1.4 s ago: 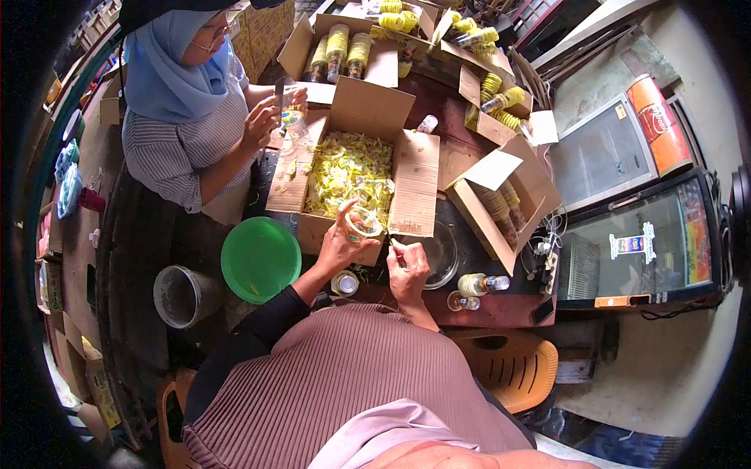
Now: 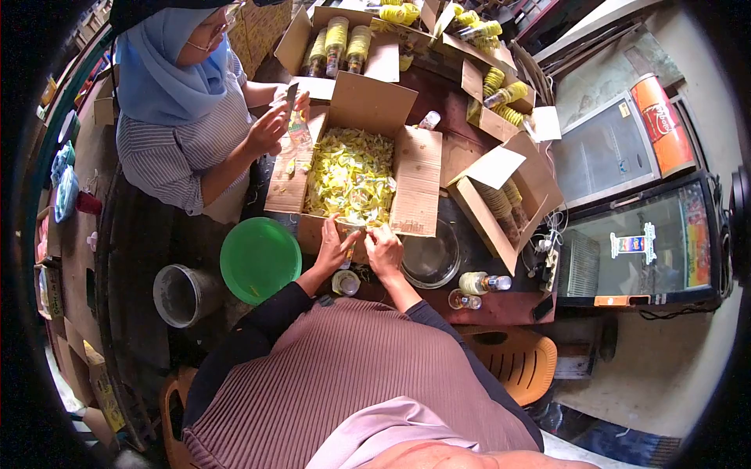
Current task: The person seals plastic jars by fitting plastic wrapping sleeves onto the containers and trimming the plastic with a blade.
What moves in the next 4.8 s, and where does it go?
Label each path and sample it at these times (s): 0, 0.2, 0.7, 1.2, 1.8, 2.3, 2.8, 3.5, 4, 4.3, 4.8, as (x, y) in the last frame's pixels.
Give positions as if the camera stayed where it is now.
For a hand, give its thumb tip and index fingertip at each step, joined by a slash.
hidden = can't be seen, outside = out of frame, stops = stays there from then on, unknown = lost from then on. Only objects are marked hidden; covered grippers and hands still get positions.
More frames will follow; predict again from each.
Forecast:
left hand: (357, 230)/(336, 209) (352, 232)/(341, 209) (353, 234)/(353, 232) (351, 232)/(351, 229) (342, 233)/(343, 230) (343, 232)/(344, 227) (343, 232)/(343, 228) (348, 231)/(346, 228) (348, 232)/(348, 230) (350, 236)/(345, 232) (348, 240)/(338, 216)

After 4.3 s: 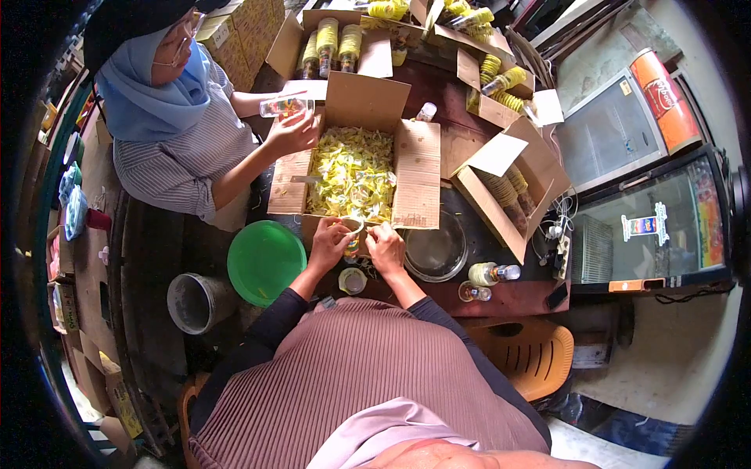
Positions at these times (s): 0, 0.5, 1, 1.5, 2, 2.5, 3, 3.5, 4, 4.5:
clear printed plastic cup with trimmed rim: (351, 234) (351, 229) (351, 228) (350, 227) (347, 228) (356, 231) (359, 239) (377, 257) (405, 280) (483, 304)
small metal blade: (366, 229) (366, 231) (364, 229) (354, 225) (349, 222) (381, 222) (386, 266) hidden hidden hidden
left hand: (352, 233)/(347, 230) (350, 237)/(338, 214) (351, 234)/(342, 219) (351, 234)/(343, 220) (350, 233)/(341, 219) (356, 241)/(347, 220) (366, 249)/(356, 216) (380, 264)/(363, 224) (403, 273)/(392, 255) (447, 310)/(434, 286)
right hand: (369, 232)/(370, 228) (372, 239)/(372, 233) (368, 236)/(369, 231) (360, 231)/(361, 229) (355, 227)/(358, 226) (387, 230)/(389, 228) (394, 273)/(396, 268) (394, 283)/(401, 275) (413, 297)/(423, 276) (485, 311)/(497, 296)

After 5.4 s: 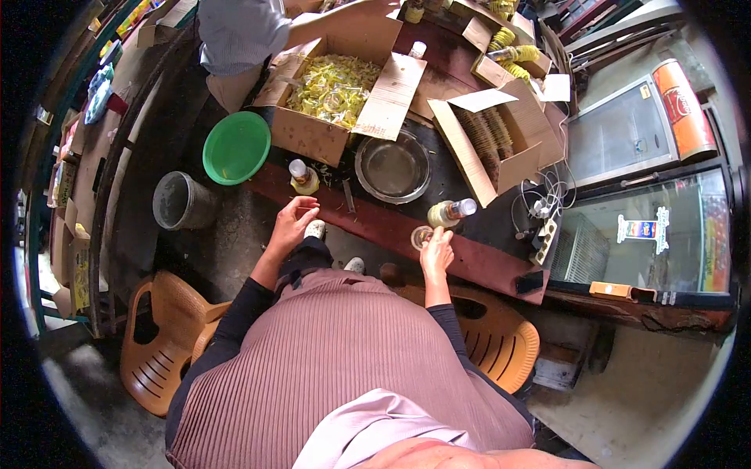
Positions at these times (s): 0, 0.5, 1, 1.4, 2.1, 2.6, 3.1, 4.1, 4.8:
clear printed plastic cup with yellow seal rim: hidden hidden hidden hidden hidden hidden (308, 156) (322, 113) (302, 93)
left hand: (316, 206)/(315, 199) (296, 177)/(287, 162) (307, 190)/(299, 159) (304, 187)/(303, 162) (307, 193)/(319, 170) (304, 188)/(316, 170) (306, 182)/(315, 162) (298, 137)/(302, 109) (311, 111)/(316, 84)
right hand: (428, 238)/(438, 230) (428, 238)/(443, 229) (404, 223)/(427, 209) (318, 189)/(321, 157) (302, 174)/(308, 158) (308, 169)/(315, 154) (303, 159)/(313, 142) (353, 122)/(348, 117) (342, 109)/(347, 105)

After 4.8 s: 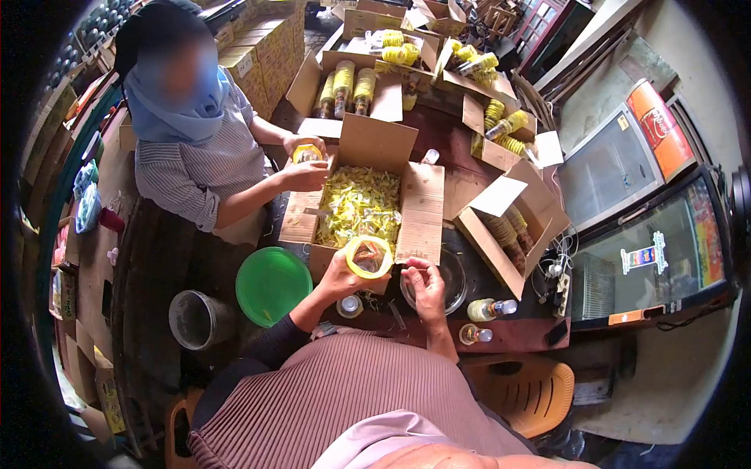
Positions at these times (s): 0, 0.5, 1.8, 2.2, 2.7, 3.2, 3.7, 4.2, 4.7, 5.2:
small metal blade: (398, 317) (398, 317) (398, 317) (398, 317) (398, 317) (402, 308) (408, 296) (386, 276) (392, 271) (389, 259)
clear printed plastic cup with yellow seal rim: (368, 258) (345, 252) (377, 249) (356, 252) (356, 251) (359, 247) (364, 253) (374, 266) stops
left hand: (384, 277)/(380, 246) (361, 265)/(352, 240) (389, 263)/(382, 239) (369, 266)/(361, 241) (369, 265)/(362, 240) (372, 259)/(365, 235) (373, 268)/(368, 244) (378, 279)/(373, 246) (377, 274)/(372, 244) (377, 279)/(374, 250)
right hand: (409, 266)/(409, 258) (394, 300)/(399, 295) (399, 323)/(406, 322) (407, 319)/(412, 316) (398, 322)/(406, 318) (399, 321)/(405, 318) (412, 297)/(414, 295) (394, 287)/(392, 281) (401, 279)/(398, 269) (403, 263)/(402, 259)

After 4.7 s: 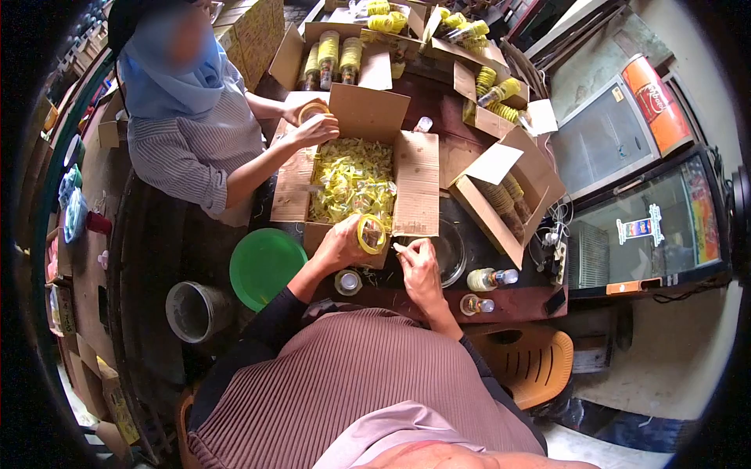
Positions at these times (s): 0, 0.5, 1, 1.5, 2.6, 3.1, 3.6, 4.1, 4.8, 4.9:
small metal blade: (393, 245) (390, 233) (388, 229) (386, 236) (381, 256) (384, 262) (382, 267) (393, 264) (380, 247) (378, 243)
clear printed plastic cup with yellow seal rim: (368, 234) (371, 238) (373, 230) (373, 236) (368, 256) (364, 258) (360, 248) (369, 244) (360, 232) (359, 232)
left hand: (377, 249)/(370, 219) (377, 255)/(372, 225) (374, 248)/(369, 219) (374, 251)/(371, 222) (368, 269)/(369, 245) (364, 265)/(361, 242) (363, 247)/(351, 230) (371, 245)/(361, 230) (365, 239)/(349, 228) (365, 241)/(349, 230)
right hand: (403, 254)/(399, 243) (404, 237)/(403, 233) (405, 229)/(405, 226) (402, 235)/(401, 232) (398, 257)/(398, 253) (391, 258)/(391, 254) (393, 270)/(394, 265) (400, 266)/(400, 262) (384, 248)/(386, 246) (382, 247)/(384, 245)

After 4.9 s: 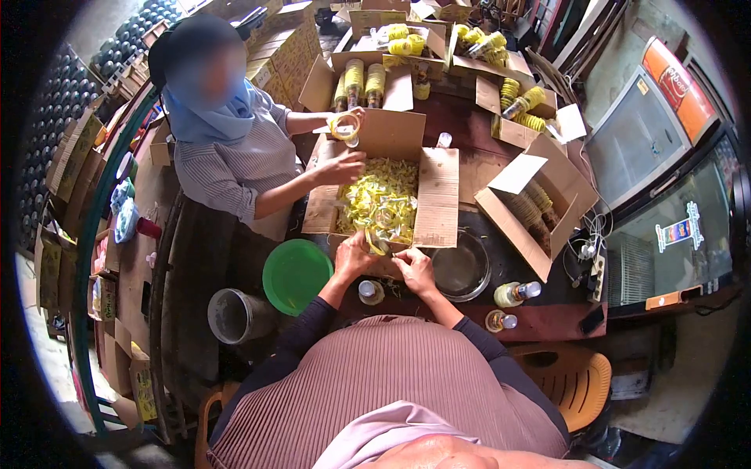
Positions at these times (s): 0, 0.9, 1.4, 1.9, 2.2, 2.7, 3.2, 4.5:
small metal blade: (388, 251) (415, 224) (422, 229) stops
clear printed plastic cup with yellow seal rim: (374, 242) (379, 249) (389, 266) (390, 274) (391, 269) (402, 254) (369, 255) (397, 231)
left hand: (380, 250)/(365, 240) (380, 253)/(371, 235) (391, 273)/(383, 248) (392, 285)/(388, 257) (397, 285)/(394, 251) (412, 260)/(390, 232) (383, 261)/(359, 233) (405, 242)/(391, 213)
right hand: (395, 256)/(398, 254) (403, 234)/(415, 232) (395, 255)/(403, 256) (394, 265)/(401, 266) (400, 256)/(396, 260) (423, 229)/(412, 230) (425, 214)/(421, 215) (427, 237)/(439, 227)

